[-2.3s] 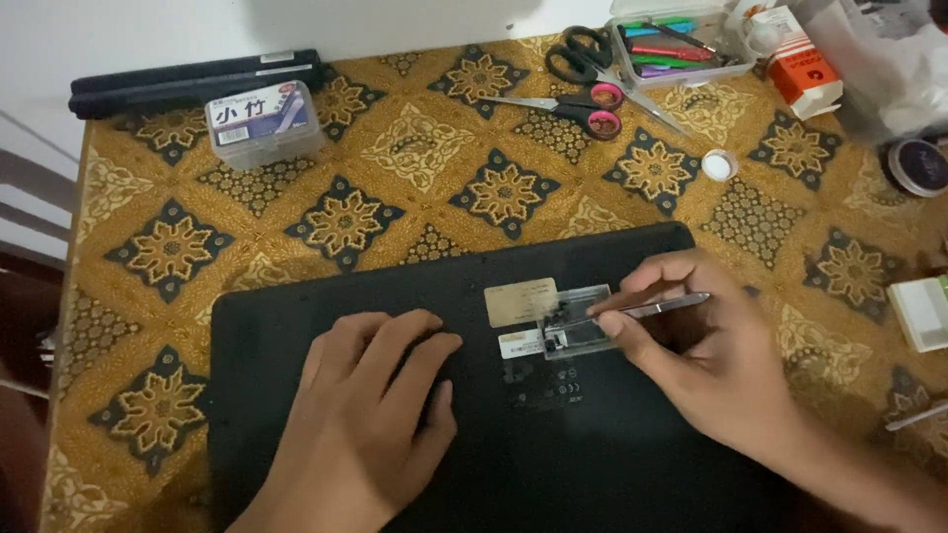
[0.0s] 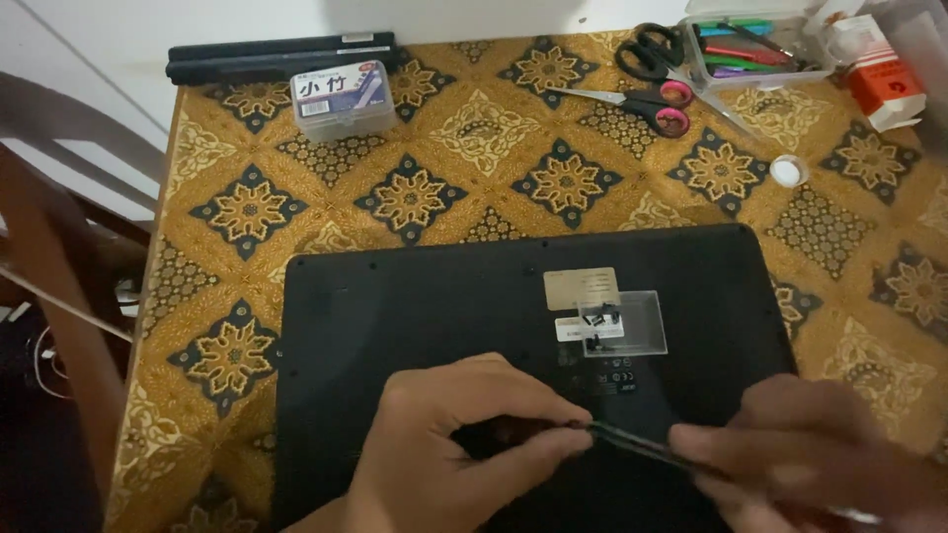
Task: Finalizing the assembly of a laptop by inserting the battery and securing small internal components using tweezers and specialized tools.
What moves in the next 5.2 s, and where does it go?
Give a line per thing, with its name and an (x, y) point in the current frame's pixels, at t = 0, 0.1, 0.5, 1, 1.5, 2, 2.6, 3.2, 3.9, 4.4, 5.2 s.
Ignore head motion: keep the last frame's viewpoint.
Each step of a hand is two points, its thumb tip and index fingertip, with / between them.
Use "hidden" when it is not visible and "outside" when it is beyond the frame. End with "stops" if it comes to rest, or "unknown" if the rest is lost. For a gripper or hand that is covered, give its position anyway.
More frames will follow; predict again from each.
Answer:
metal tweezers: (696, 466) (731, 461) (681, 438) (652, 444) (567, 463) (531, 523) (526, 514) (524, 513) (550, 498) (565, 494) (707, 338)
left hand: (585, 433)/(588, 413) (585, 433)/(585, 409) (574, 432)/(573, 404) (571, 442)/(566, 419) (535, 491)/(535, 475) outside outside/(481, 516) outside outside outside (437, 446)/(415, 464)
right hand: (793, 441)/(714, 425) (721, 458)/(683, 408) (707, 467)/(728, 441) (684, 472)/(682, 438) (631, 494)/(569, 444) outside/(525, 502) outside/(527, 504) outside/(515, 502) outside/(538, 486) (591, 520)/(555, 488) (767, 353)/(740, 309)

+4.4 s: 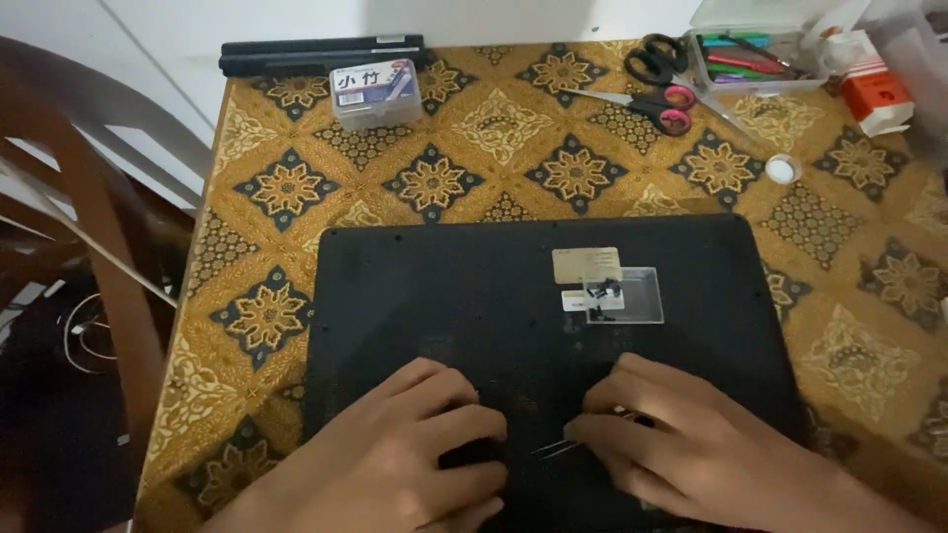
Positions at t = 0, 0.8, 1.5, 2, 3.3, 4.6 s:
metal tweezers: (569, 443) (699, 322) (785, 241) (796, 249) (887, 321) (887, 321)
long black laptop battery: (321, 56) (321, 56) (309, 58) (309, 63) outside outside
left hand: (512, 501)/(498, 490) (457, 385)/(437, 402) (293, 95)/(287, 35) (292, 67)/(286, 51) outside outside
right hand: (591, 466)/(560, 435) (754, 323)/(731, 284) (809, 268)/(804, 205) (809, 269)/(813, 257) outside outside

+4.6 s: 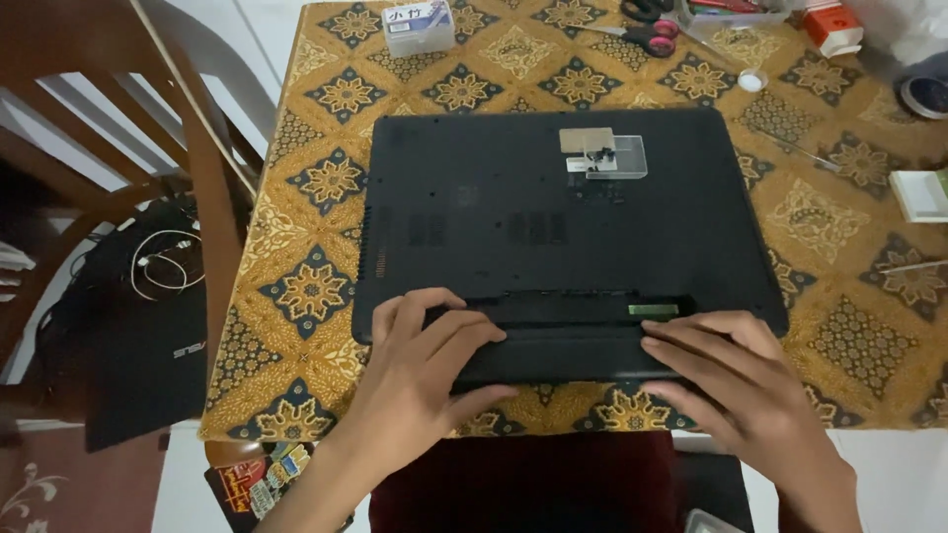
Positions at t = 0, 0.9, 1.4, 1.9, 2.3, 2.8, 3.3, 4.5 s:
long black laptop battery: (555, 355) (564, 329) (578, 326) (579, 332) (574, 336) (570, 333) (572, 330) hidden
left hand: (517, 393)/(499, 336) (505, 368)/(496, 303) (501, 363)/(537, 277) (500, 365)/(535, 295) (498, 368)/(528, 300) (496, 361)/(526, 301) (499, 360)/(522, 294) (611, 184)/(610, 120)
right hand: (651, 396)/(647, 343) (647, 367)/(637, 318) (637, 364)/(607, 266) (636, 362)/(603, 260) (624, 363)/(609, 263) (626, 367)/(611, 262) (628, 364)/(610, 263) (867, 261)/(858, 259)

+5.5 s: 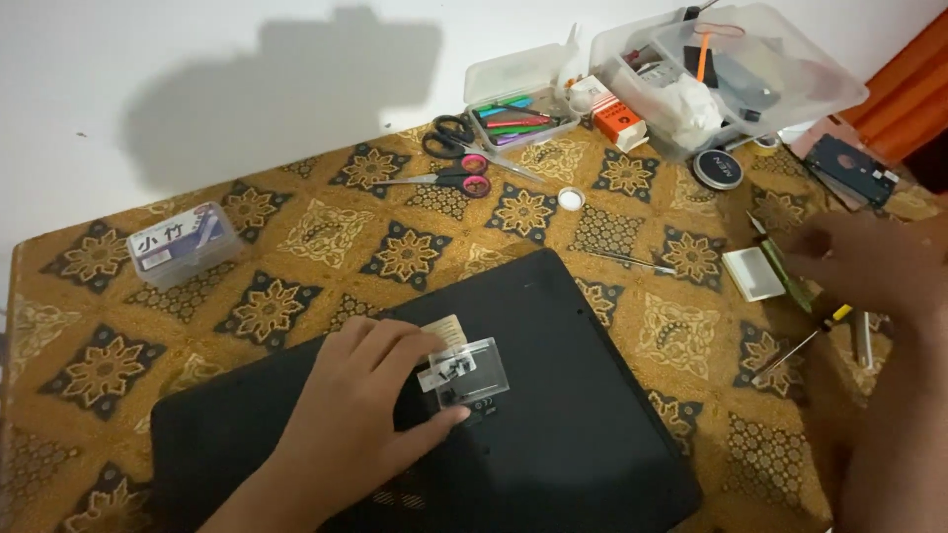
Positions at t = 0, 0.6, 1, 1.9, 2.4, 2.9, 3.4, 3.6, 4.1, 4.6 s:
metal tweezers: (631, 262) (631, 262) (631, 262) (527, 375) (535, 382) (517, 400) (512, 401) (507, 403) (511, 401) (542, 388)
small clear plastic screw tray: (468, 373) (477, 383) (475, 383) (479, 391) stops
left hand: (463, 413)/(446, 344) (472, 428)/(457, 363) (474, 431)/(454, 366) (478, 434)/(461, 370) (482, 437)/(460, 373) stops
right hand: (787, 257)/(793, 253) (770, 238)/(786, 229) unknown

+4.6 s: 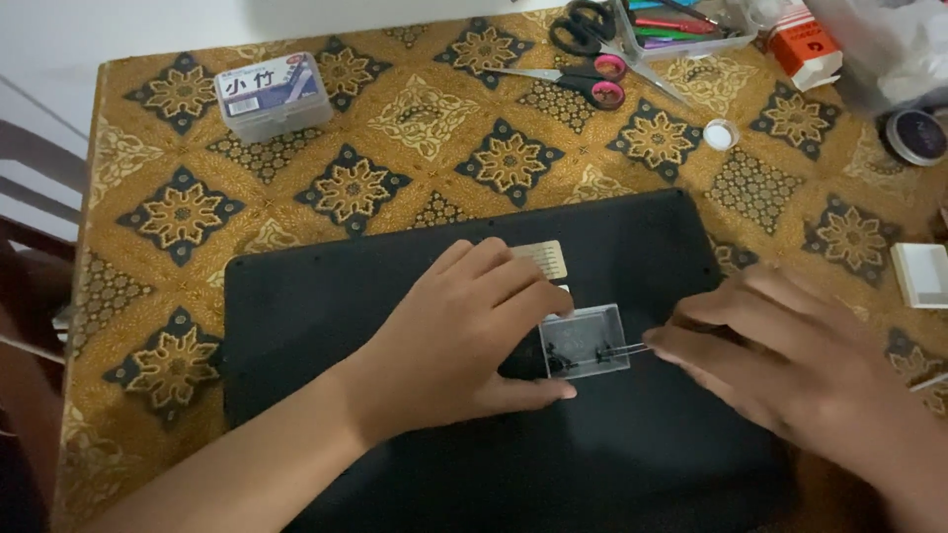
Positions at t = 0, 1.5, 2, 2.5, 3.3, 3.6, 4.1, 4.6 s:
metal tweezers: (634, 349) (817, 515) (841, 520) (772, 532) (759, 532) outside stops
small clear plastic screw tray: (584, 342) (620, 346) stops
left hand: (575, 394)/(566, 315) (657, 494)/(649, 419) outside/(719, 512) outside/(728, 520) outside outside outside/(774, 532) outside/(773, 530)
right hand: (675, 367)/(653, 331) (828, 502)/(798, 486) (850, 512)/(812, 496) outside/(774, 512) outside/(768, 521) outside/(772, 515) stops

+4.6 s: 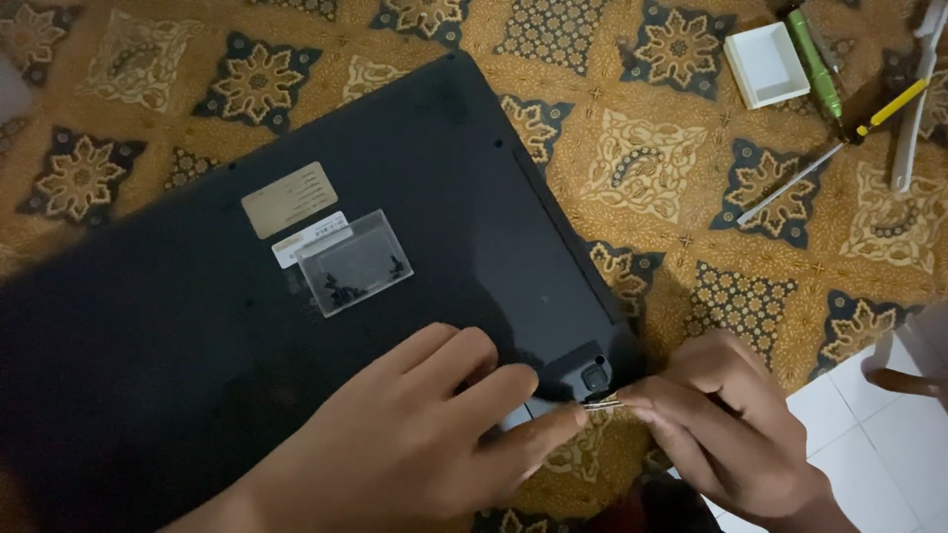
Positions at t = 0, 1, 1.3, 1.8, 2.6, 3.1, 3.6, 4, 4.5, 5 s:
metal tweezers: (607, 404) (614, 404) (614, 405) (616, 406) (634, 404) (636, 399) (618, 315) (390, 249) (355, 251) (358, 249)
small clear plastic screw tray: (355, 264) (355, 264) (355, 264) (355, 264) (355, 264) (355, 264) (355, 264) (355, 264) (335, 262) (332, 270)
left hand: (551, 468)/(586, 405) (535, 458)/(552, 398) (534, 457)/(562, 407) (537, 460)/(585, 411) (553, 502)/(577, 410) (560, 495)/(583, 416) (506, 434)/(512, 394) (322, 347)/(288, 252) (332, 348)/(292, 245) (328, 341)/(283, 249)
right hand: (650, 423)/(627, 385) (650, 418)/(633, 380) (651, 423)/(636, 384) (661, 425)/(647, 391) (681, 420)/(658, 386) (683, 417)/(663, 380) (664, 329)/(645, 278) (430, 252)/(395, 228) (400, 253)/(351, 225) (399, 241)/(350, 231)

